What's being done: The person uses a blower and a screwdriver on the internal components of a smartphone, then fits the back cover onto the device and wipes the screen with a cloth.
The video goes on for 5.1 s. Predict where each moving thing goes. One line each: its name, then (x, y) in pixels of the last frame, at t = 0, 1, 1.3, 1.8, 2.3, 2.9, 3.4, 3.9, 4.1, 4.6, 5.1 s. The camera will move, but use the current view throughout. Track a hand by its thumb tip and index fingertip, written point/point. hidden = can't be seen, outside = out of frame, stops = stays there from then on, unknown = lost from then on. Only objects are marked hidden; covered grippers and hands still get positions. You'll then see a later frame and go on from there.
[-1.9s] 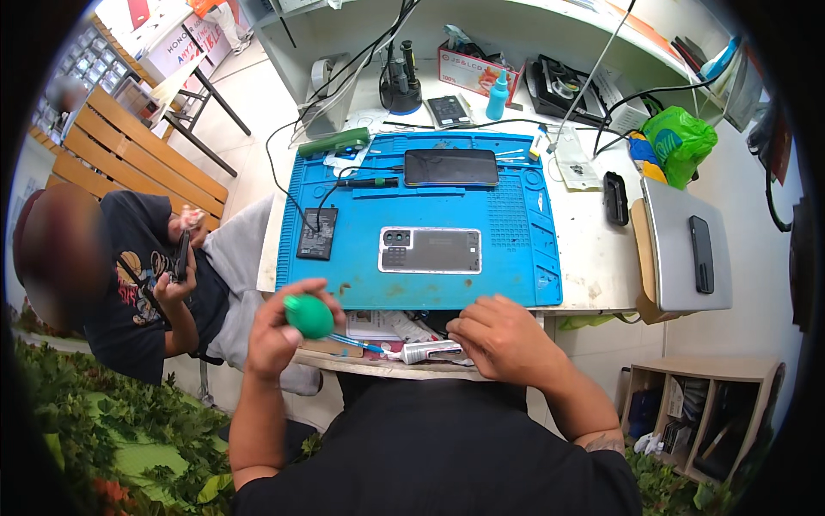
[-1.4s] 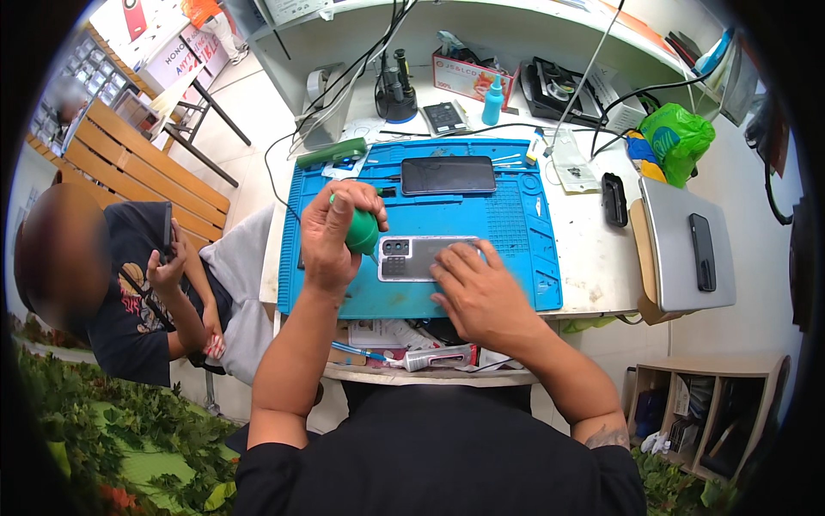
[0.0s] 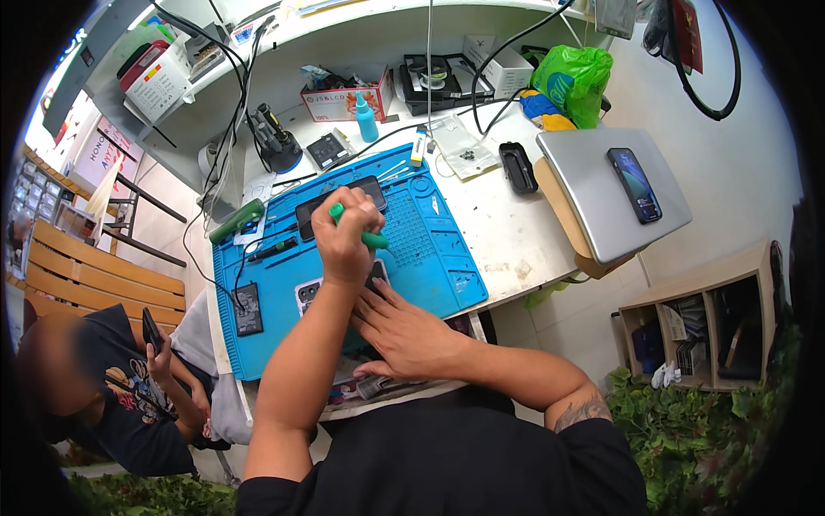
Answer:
green rubber air blower: (363, 235) (439, 348) (436, 338) (425, 289) (311, 229) (391, 233) (416, 263) (271, 293) (267, 312) (257, 305) (290, 308)
left hand: (365, 209)/(354, 224) (438, 348)/(442, 334) (434, 338)/(435, 321) (436, 287)/(425, 280) (303, 199)/(300, 215) (388, 189)/(372, 211) (426, 237)/(408, 244) (234, 277)/(245, 281) (233, 300)/(244, 303) (217, 273)/(248, 293) (265, 267)/(274, 295)
right hand: (356, 371)/(349, 305) (370, 396)/(364, 324) (369, 399)/(366, 335) (369, 400)/(355, 313) (369, 397)/(351, 305) (369, 397)/(354, 309) (378, 395)/(360, 329) (444, 309)/(441, 297) (429, 319)/(431, 314) (480, 292)/(462, 274) (428, 299)/(406, 277)

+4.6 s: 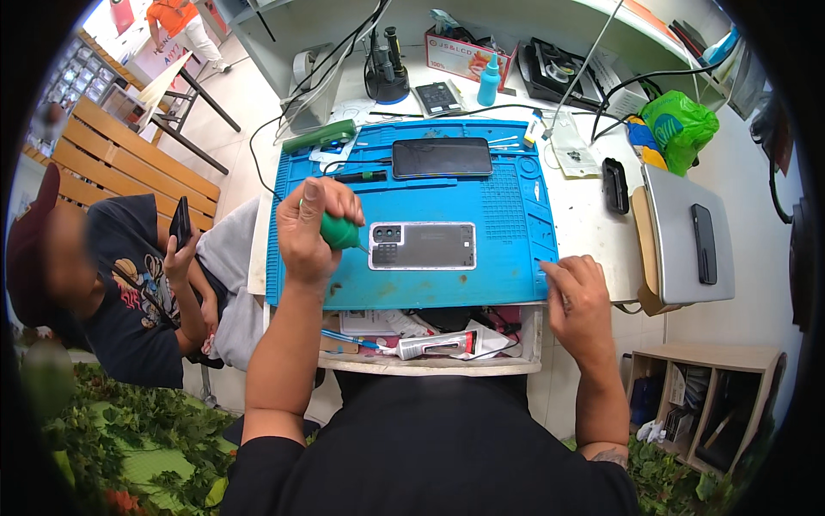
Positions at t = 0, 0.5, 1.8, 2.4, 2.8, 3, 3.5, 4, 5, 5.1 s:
green rubber air blower: (336, 230) (378, 244) (343, 235) (467, 181) (366, 176) (337, 211) (420, 240) (400, 164) (331, 234) (328, 236)
left hand: (301, 180)/(327, 214) (365, 191)/(359, 224) (342, 202)/(331, 218) (482, 164)/(468, 172) (381, 152)/(368, 166) (346, 193)/(339, 202) (455, 254)/(431, 263) (433, 174)/(411, 185) (352, 251)/(327, 206) (354, 255)/(329, 206)
right hand: (554, 289)/(545, 266) (505, 279)/(491, 250) (487, 296)/(474, 280) (495, 291)/(490, 280) (488, 281)/(485, 271) (491, 277)/(489, 270) (497, 277)/(496, 271) (498, 275)/(496, 269) (471, 270)/(469, 187) (474, 264)/(470, 184)

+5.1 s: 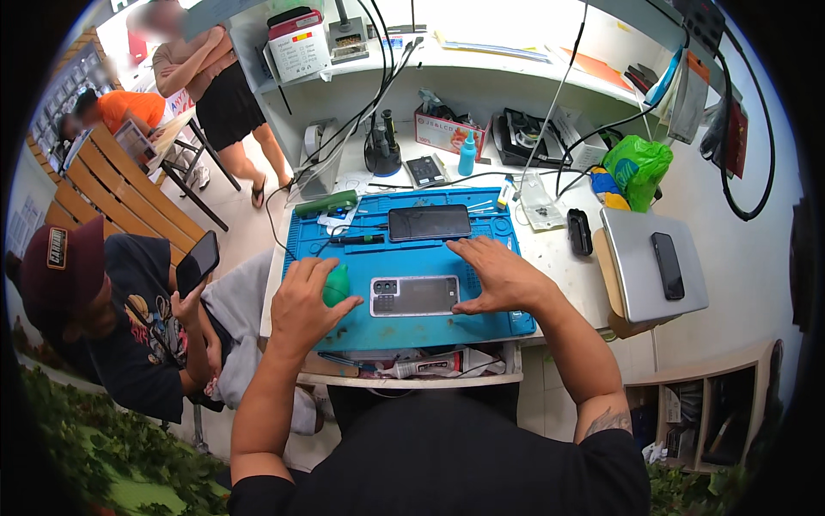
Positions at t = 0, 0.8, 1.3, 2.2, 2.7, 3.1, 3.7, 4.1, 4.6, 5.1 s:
lavender phone back cover: (415, 295) (414, 297) (430, 284) (382, 299) (376, 302) (380, 303) (354, 341) (256, 362) (256, 353) (270, 353)
smartphone with black screen: (429, 222) (429, 222) (429, 222) (427, 220) (416, 208) (428, 193) (415, 281) (391, 283) stops
black charging cable: (324, 241) (324, 241) (324, 241) (324, 241) (309, 235) (301, 226) (306, 252) (294, 269) stops
left hand: (357, 303)/(337, 261) (373, 323)/(394, 258) (377, 361)/(373, 320) (390, 343)/(399, 288) (377, 345)/(395, 290) (383, 348)/(397, 291) (345, 401)/(388, 324) (260, 416)/(280, 338) (252, 400)/(279, 329) (268, 402)/(293, 332)
right hand: (459, 310)/(453, 243) (460, 320)/(444, 268) (474, 307)/(468, 261) (457, 247)/(445, 204) (448, 218)/(444, 202) (457, 170)/(441, 182) (478, 238)/(460, 264) (440, 248)/(452, 246) (321, 281)/(306, 280) (325, 288)/(304, 284)

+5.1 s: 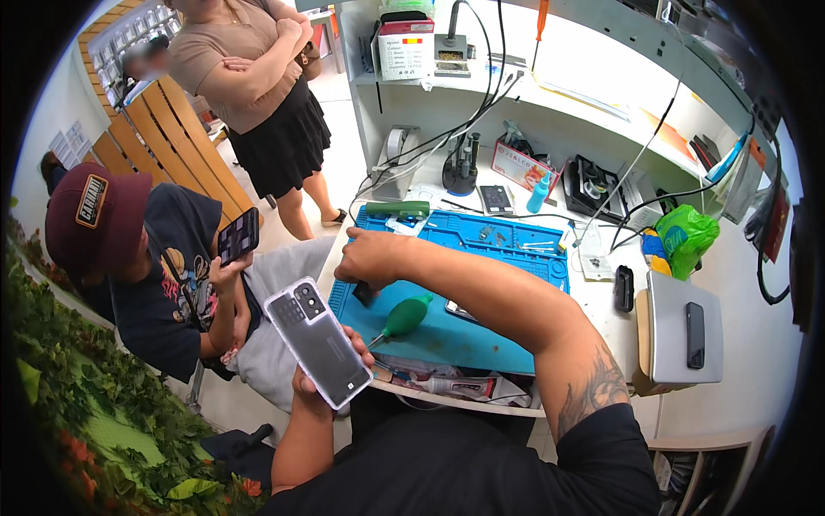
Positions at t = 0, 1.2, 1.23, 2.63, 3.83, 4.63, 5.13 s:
green rubber air blower: (405, 316) (405, 316) (405, 316) (485, 228) (493, 232) stops
lavender phone back cover: (318, 342) (327, 346) (327, 345) (367, 345) (361, 324) (466, 305) (449, 286)
black charging cable: (376, 268) (376, 268) (376, 268) (376, 268) (392, 284) (377, 266) (377, 266)
left hand: (305, 390)/(345, 327) (314, 398)/(358, 335) (313, 395)/(358, 333) (349, 392)/(392, 336) (347, 372)/(384, 313) (433, 326)/(452, 287) (425, 312)/(438, 270)
right hand: (379, 290)/(359, 282) (392, 2)/outside (406, 64)/(415, 20) (475, 277)/(489, 227) (468, 331)/(458, 278) (510, 340)/(518, 280) (514, 318)/(512, 313)

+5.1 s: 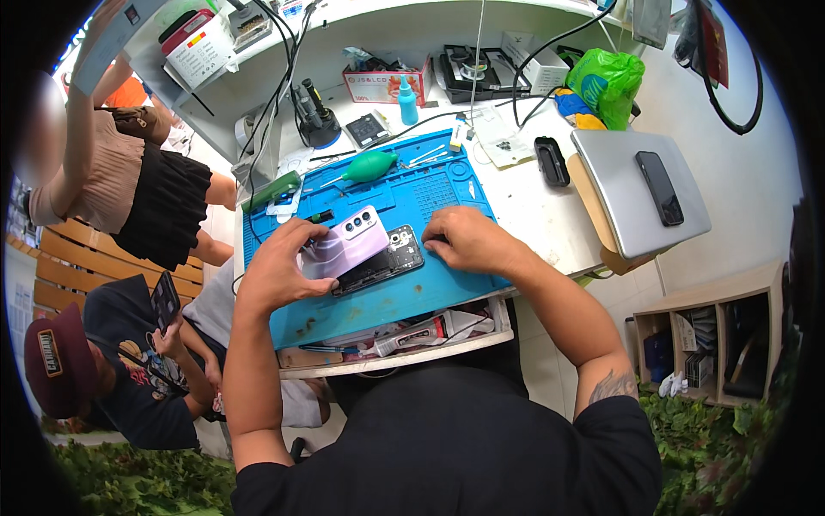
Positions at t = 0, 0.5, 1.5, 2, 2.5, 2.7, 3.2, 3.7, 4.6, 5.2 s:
lavender phone back cover: (344, 245) (338, 244) (378, 254) (381, 254) (378, 257) (379, 257) (373, 259) (372, 261) stops
left hand: (332, 283)/(326, 235) (327, 285)/(318, 233) (354, 287)/(356, 242) (356, 289)/(356, 243) (356, 290)/(356, 245) (355, 290)/(356, 245) (349, 296)/(346, 239) (340, 299)/(331, 256) (344, 293)/(329, 249) (348, 266)/(341, 256)
right hand: (431, 244)/(428, 239) (429, 238)/(437, 239) (427, 270)/(408, 218) (433, 266)/(410, 219) (421, 268)/(408, 227) (420, 269)/(409, 229) (422, 264)/(409, 227) (411, 269)/(403, 232) (397, 279)/(389, 229) (388, 277)/(394, 238)

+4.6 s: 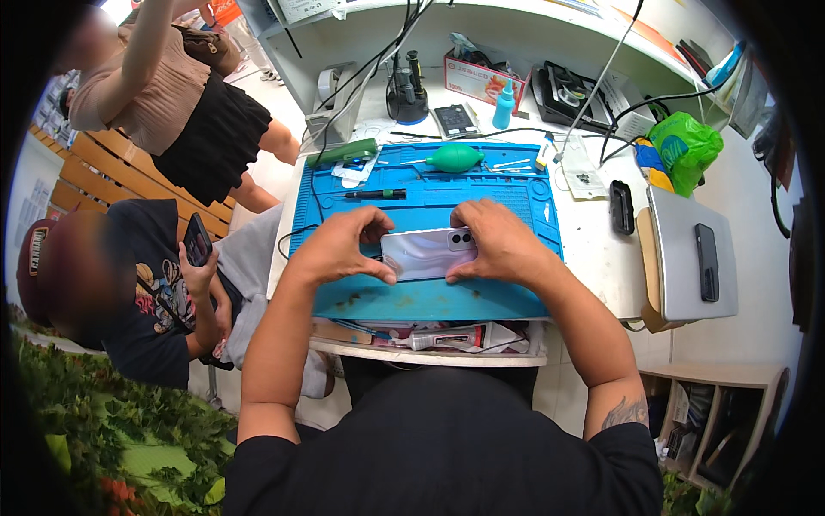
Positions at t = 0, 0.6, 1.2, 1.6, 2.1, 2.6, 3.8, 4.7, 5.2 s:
lavender phone back cover: (429, 254) (428, 256) (429, 214) (427, 223) (431, 220) (434, 204) hidden hidden hidden
smartphone with black screen: (429, 254) (428, 253) (429, 214) (427, 224) (431, 220) (434, 204) (411, 206) (403, 225) (405, 231)
black charging cable: (291, 233) (302, 232) (322, 256) (361, 291) (322, 268) (328, 262) (364, 284) (363, 288) (359, 288)
left hand: (396, 278)/(390, 228) (407, 252)/(400, 239) (420, 227)/(414, 210) (408, 213)/(416, 202) (423, 224)/(405, 188) (443, 258)/(412, 184) (392, 227)/(398, 202) (394, 182)/(398, 169) (403, 190)/(405, 180)
right hand: (453, 279)/(458, 227) (444, 274)/(459, 236) (444, 232)/(462, 187) (436, 232)/(439, 201) (439, 224)/(425, 223) (441, 221)/(441, 231) (424, 197)/(426, 176) (423, 205)/(426, 176) (422, 199)/(426, 189)

